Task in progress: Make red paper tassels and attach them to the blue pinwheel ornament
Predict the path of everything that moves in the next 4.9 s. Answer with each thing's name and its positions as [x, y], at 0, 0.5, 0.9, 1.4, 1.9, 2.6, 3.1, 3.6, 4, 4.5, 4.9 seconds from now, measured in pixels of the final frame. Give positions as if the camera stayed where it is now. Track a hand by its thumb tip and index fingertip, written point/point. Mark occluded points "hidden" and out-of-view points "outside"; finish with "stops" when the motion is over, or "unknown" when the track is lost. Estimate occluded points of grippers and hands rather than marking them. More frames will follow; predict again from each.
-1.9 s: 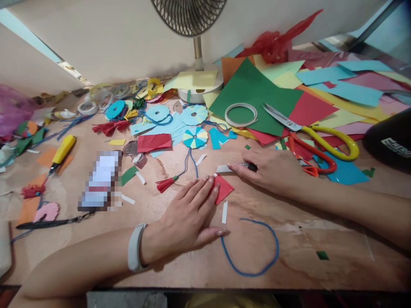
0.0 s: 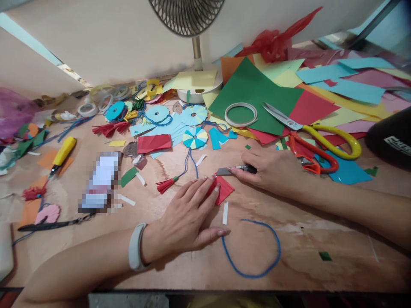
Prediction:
left hand: [228, 237]/[221, 190] [228, 237]/[220, 189] [228, 236]/[218, 190] [229, 236]/[219, 190] [228, 235]/[219, 191] [229, 236]/[219, 191] [228, 236]/[218, 191] [228, 236]/[219, 191] [229, 232]/[220, 182] [230, 232]/[219, 189] [228, 229]/[217, 185]

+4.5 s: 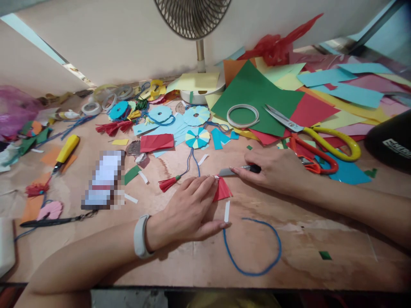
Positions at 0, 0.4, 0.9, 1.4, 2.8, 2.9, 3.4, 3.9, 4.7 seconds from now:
red fringed paper: [222, 190] [220, 190] [217, 192] [216, 202] [215, 207] [215, 206] [217, 189] [226, 175] [226, 175]
utility knife with black and orange handle: [250, 170] [250, 170] [250, 170] [251, 179] [251, 182] [251, 180] [254, 164] [262, 151] [281, 145]
white tape backing strip: [227, 211] [228, 210] [231, 202] stops
white tape backing strip: hidden hidden [210, 180] [211, 187] [211, 196] [210, 195] [209, 190] [217, 202] [219, 217]
left hand: [232, 230]/[221, 188] [230, 227]/[219, 184] [221, 209]/[217, 199] [211, 196]/[215, 202] [213, 200]/[214, 204] [211, 200]/[212, 203] [208, 201]/[209, 204] [211, 209]/[215, 212] [210, 170]/[203, 138]
right hand: [236, 168]/[251, 166] [235, 169]/[250, 166] [235, 170]/[252, 170] [235, 180]/[255, 180] [235, 183]/[252, 182] [236, 181]/[253, 180] [238, 164]/[255, 161] [244, 152]/[260, 152] [256, 145]/[275, 146]

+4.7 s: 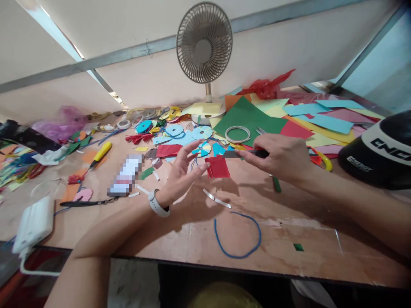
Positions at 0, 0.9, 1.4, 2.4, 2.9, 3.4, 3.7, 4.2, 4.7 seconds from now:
red fringed paper: [217, 167] [216, 184] [216, 176] [215, 174] [227, 200] [222, 189] [225, 194] [229, 198] [232, 177]
utility knife with black and orange handle: [258, 153] [255, 165] [257, 160] [260, 152] [253, 155] [251, 159] stops
loose blue cord: [240, 239] [240, 239] [240, 239] [240, 239] [240, 239] [240, 239] [240, 239] [240, 239] [259, 242]
left hand: [206, 166]/[203, 145] [217, 188]/[218, 158] [215, 174]/[212, 169] [215, 172]/[210, 175] [229, 198]/[221, 201] [222, 189]/[220, 190] [224, 192]/[222, 193] [221, 219]/[227, 204] [278, 238]/[271, 193]
right hand: [240, 152]/[257, 155] [237, 166]/[253, 165] [238, 160]/[256, 160] [242, 149]/[258, 154] [238, 154]/[248, 153] [227, 192]/[230, 190] [226, 189]/[230, 194] [233, 189]/[240, 194] [242, 171]/[244, 171]

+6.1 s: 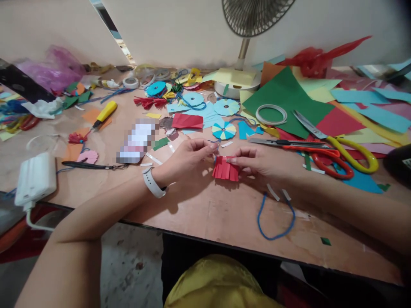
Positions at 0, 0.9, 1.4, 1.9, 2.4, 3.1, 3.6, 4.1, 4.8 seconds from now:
red fringed paper: [226, 169] [221, 166] [223, 167] [222, 170] [224, 173] [201, 179] [212, 170] stops
blue pinwheel ornament with cord: [223, 130] [223, 130] [223, 130] [223, 130] [223, 130] [221, 131] [225, 137] [226, 142] [226, 142]
left hand: [223, 143]/[218, 154] [219, 158]/[223, 157] [205, 146]/[221, 152] [222, 159]/[229, 162] [220, 161]/[226, 164] [206, 172]/[204, 176] [220, 162]/[213, 170] stops
right hand: [228, 160]/[228, 164] [230, 160]/[233, 164] [230, 161]/[233, 167] [226, 162]/[233, 167] [231, 169]/[230, 155] [220, 146]/[222, 148] [224, 147]/[222, 142] [233, 144]/[230, 142] [234, 162]/[232, 162]

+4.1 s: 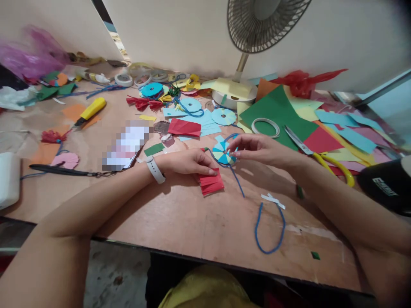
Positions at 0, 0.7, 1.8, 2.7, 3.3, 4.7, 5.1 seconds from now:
left hand: [217, 176]/[210, 183] [217, 176]/[212, 182] [217, 176]/[208, 181] [220, 169]/[220, 178] [219, 174]/[222, 182] [222, 177]/[223, 181] [227, 181]/[217, 182]
right hand: [233, 157]/[229, 154] [231, 174]/[230, 174] [228, 161]/[233, 162] [231, 165]/[231, 170] [231, 176]/[232, 181] [223, 171]/[227, 178] [222, 171]/[226, 179]

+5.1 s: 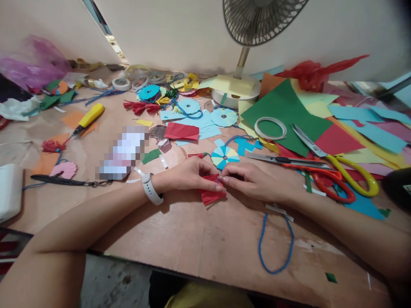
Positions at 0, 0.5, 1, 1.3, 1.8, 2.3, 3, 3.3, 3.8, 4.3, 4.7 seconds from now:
red fringed paper: [213, 191] [213, 192] [212, 188] [213, 187] [212, 185] [212, 185] [215, 178] [214, 178] [214, 178] [215, 179] [218, 179]
left hand: [226, 191]/[216, 190] [218, 183]/[218, 190] [217, 180]/[219, 186] [217, 177]/[219, 184] [216, 176]/[220, 182] [217, 175]/[219, 181] [219, 170]/[220, 175] [219, 170]/[220, 175] [220, 171]/[220, 177] [219, 171]/[221, 175] [221, 172]/[225, 174]
right hand: [221, 179]/[226, 187] [222, 179]/[224, 186] [223, 177]/[224, 182] [223, 176]/[225, 182] [225, 176]/[227, 181] [222, 175]/[224, 178] [225, 169]/[226, 170] [224, 172]/[227, 172] [224, 171]/[226, 172] [223, 170]/[228, 172] [225, 170]/[231, 173]

